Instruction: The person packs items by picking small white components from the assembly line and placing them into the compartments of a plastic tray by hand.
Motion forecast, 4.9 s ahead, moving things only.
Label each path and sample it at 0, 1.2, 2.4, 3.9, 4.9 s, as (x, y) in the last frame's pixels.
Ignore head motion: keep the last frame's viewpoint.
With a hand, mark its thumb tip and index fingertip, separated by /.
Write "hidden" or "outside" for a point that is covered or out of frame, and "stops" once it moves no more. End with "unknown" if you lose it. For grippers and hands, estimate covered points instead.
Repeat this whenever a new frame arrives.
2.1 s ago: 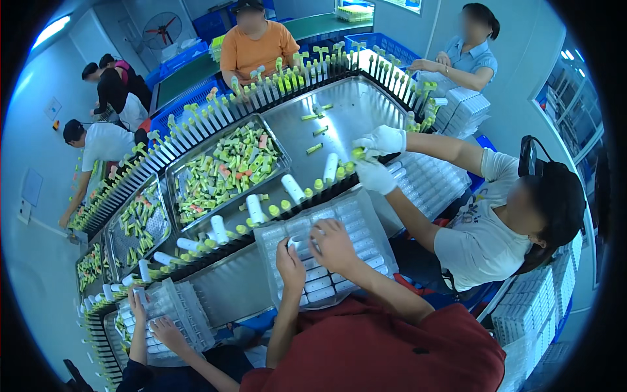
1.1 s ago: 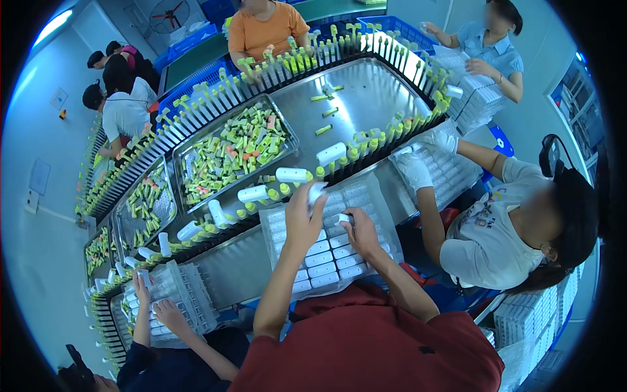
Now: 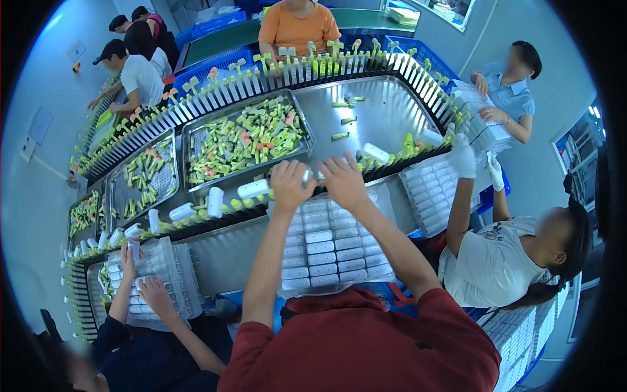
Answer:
white plastic shell: hidden (314, 235) (210, 202) hidden hidden
white plastic shell: hidden (345, 240) (355, 171) hidden hidden
white plastic shell: hidden hidden hidden (317, 239) (343, 175)
left hand: (309, 175)/(304, 171) (327, 243)/(323, 234) (213, 199)/(203, 203) (314, 241)/(312, 234) (346, 173)/(338, 172)
right hand: (323, 181)/(321, 166) (333, 237)/(333, 232) (346, 166)/(351, 173) (326, 163)/(327, 151) (375, 263)/(378, 252)

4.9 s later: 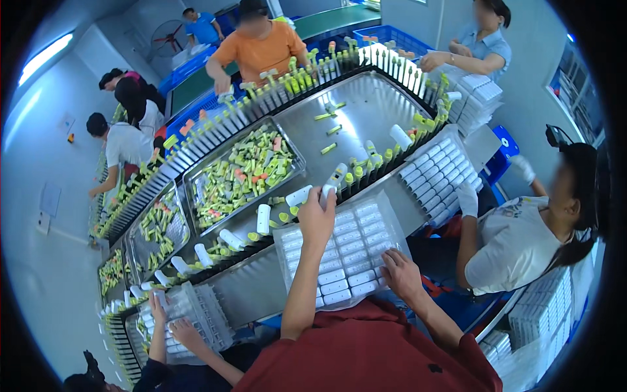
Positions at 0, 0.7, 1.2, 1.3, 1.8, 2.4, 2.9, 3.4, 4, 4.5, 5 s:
white plastic shell: (326, 194) (286, 210) (247, 230) (240, 231) (205, 255) hidden hidden hidden hidden hidden hidden
white plastic shell: (388, 265) (352, 190) (266, 209) (257, 213) (234, 237) hidden hidden hidden hidden hidden hidden
white plastic shell: hidden hidden hidden hidden (301, 292) (294, 292) (275, 295) (309, 257) (337, 157) (306, 193) (258, 220)
white plastic shell: hidden hidden hidden hidden hidden (322, 270) (241, 218) hidden hidden hidden hidden
white plastic shell: hidden hidden hidden hidden hidden hidden hidden hidden (346, 278) (376, 199) (318, 183)
left hand: (330, 191)/(323, 191) (293, 206)/(283, 204) (250, 226)/(243, 224) (244, 230)/(234, 226) (325, 289)/(318, 281) (313, 292)/(303, 283) (273, 300)/(281, 285) (307, 258)/(314, 253) (350, 155)/(340, 159) (321, 185)/(313, 182) (280, 205)/(270, 204)
right hand: (383, 268)/(384, 257) (357, 188)/(357, 183) (266, 217)/(277, 208) (256, 222)/(265, 211) (308, 266)/(310, 258) (325, 274)/(320, 260) (240, 227)/(246, 216) (335, 297)/(331, 284) (345, 288)/(344, 279) (389, 197)/(387, 185) (332, 186)/(333, 171)

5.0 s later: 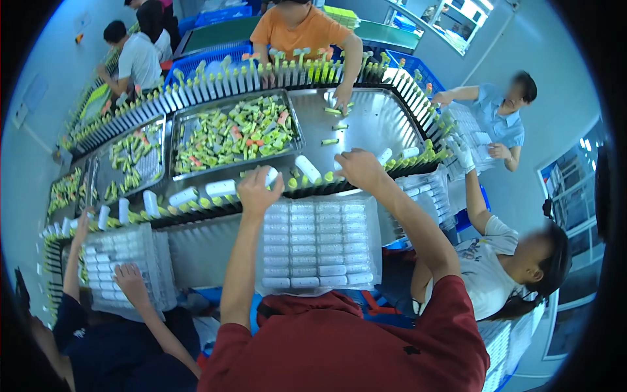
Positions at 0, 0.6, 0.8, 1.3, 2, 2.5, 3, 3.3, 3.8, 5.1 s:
white plastic shell: (270, 176) (212, 189) (212, 189) hidden hidden hidden hidden hidden hidden hidden
white plastic shell: (339, 164) (293, 174) (293, 174) hidden hidden hidden hidden hidden hidden hidden
white plastic shell: hidden hidden hidden (308, 280) (306, 280) (272, 257) (333, 159) (307, 169) (258, 178) hidden
white plastic shell: hidden hidden hidden (364, 275) (300, 155) hidden hidden hidden hidden hidden
white plastic shell: hidden hidden hidden hidden hidden hidden hidden (329, 275) (365, 187) hidden
white plastic shell: hidden hidden hidden hidden hidden hidden hidden hidden (276, 283) (271, 255)
left hand: (278, 174)/(270, 168) (233, 208)/(223, 198) (284, 259)/(279, 248) (315, 290)/(312, 277) (308, 287)/(299, 271) (268, 256)/(272, 244) (338, 166)/(330, 162) (314, 167)/(305, 167) (265, 178)/(257, 171) (270, 260)/(263, 248)
right hand: (334, 174)/(340, 161) (295, 215)/(297, 198) (327, 250)/(327, 239) (355, 289)/(358, 275) (295, 157)/(305, 156) (291, 256)/(296, 251) (329, 283)/(329, 272) (323, 278)/(327, 264) (362, 182)/(362, 196) (321, 277)/(325, 275)

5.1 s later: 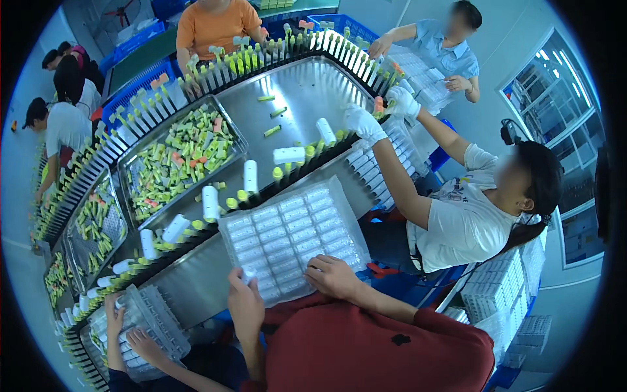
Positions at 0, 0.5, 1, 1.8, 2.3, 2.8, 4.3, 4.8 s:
clear plastic compartment tray: (294, 241) (294, 241) (294, 241) (294, 241) (291, 244) (289, 237) (523, 345) (487, 356)
white plastic shell: (249, 275) (275, 254) (278, 250) (271, 250) (271, 249) (245, 260) (202, 187) (195, 205)
white plastic shell: (316, 271) (320, 272) (338, 117) hidden hidden hidden hidden hidden
left hand: (251, 280)/(240, 271) (281, 253)/(270, 244) (283, 250)/(273, 241) (273, 251)/(265, 242) (273, 250)/(266, 242) (251, 256)/(248, 254) (212, 179)/(201, 186) (198, 198)/(188, 210)
right hand: (306, 279)/(310, 275) (323, 275)/(318, 263) (329, 119)/(337, 116) (282, 227)/(277, 218) (348, 217)/(354, 215) (349, 221)/(350, 222) (470, 364)/(479, 365) (457, 367)/(456, 377)

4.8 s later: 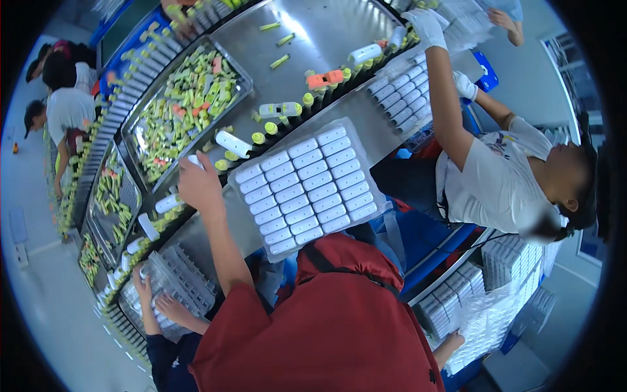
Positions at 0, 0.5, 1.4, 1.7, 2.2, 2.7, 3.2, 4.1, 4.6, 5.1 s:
clear plastic compartment tray: (487, 323) (500, 316) hidden hidden hidden hidden hidden hidden hidden hidden
white plastic shell: (249, 173) (246, 175) (204, 165) (184, 182) hidden hidden hidden hidden hidden hidden
white plastic shell: hidden hidden hidden (331, 136) (314, 155) (372, 29) (316, 64) hidden hidden hidden
white plastic shell: hidden hidden hidden hidden hidden hidden hidden (306, 143) (237, 209) hidden
left hand: (198, 153)/(189, 167) (254, 190)/(246, 179) (213, 169)/(201, 163) (189, 189)/(178, 183) (271, 184)/(255, 170) (263, 182)/(247, 172) (262, 189)/(249, 183) (335, 390)/(311, 361) unknown
right hand: (458, 326)/(455, 336) (470, 325)/(467, 316) (355, 150)/(351, 144) (333, 142)/(335, 126) (311, 162)/(312, 148) (368, 39)/(367, 21) (316, 70)/(323, 61) (269, 146)/(267, 123) (320, 153)/(312, 142) (320, 147)/(318, 133)

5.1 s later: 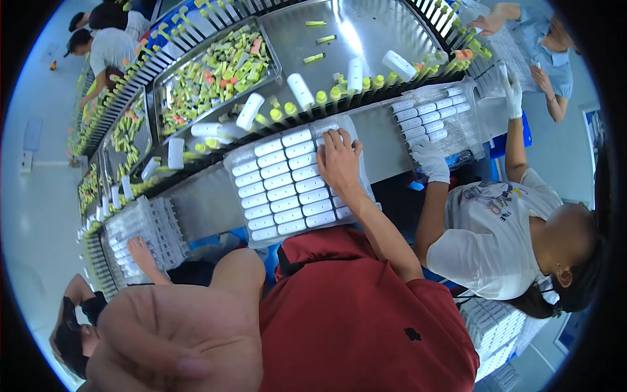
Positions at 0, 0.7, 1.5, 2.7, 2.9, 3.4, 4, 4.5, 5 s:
white plastic shell: (328, 140) (377, 102) (287, 98) hidden hidden hidden hidden hidden hidden
white plastic shell: hidden (275, 147) (263, 144) (224, 126) (200, 144) hidden hidden hidden hidden
white plastic shell: hidden hidden hidden (329, 150) (389, 92) (323, 81) (320, 87) hidden hidden
white plastic shell: hidden hidden hidden hidden hidden hidden (267, 111) (220, 131) hidden
white plastic shell: hidden hidden hidden hidden hidden hidden hidden (247, 160) (306, 135)
white plastic shell: hidden hidden hidden hidden hidden hidden hidden (292, 138) (332, 119)
right hand: (323, 149)/(325, 135) (370, 103)/(380, 99) (298, 112)/(304, 102) (325, 153)/(329, 142) (392, 91)/(387, 91) (319, 90)/(329, 80) (262, 140)/(257, 122) (288, 148)/(288, 137) (328, 119)/(331, 117)

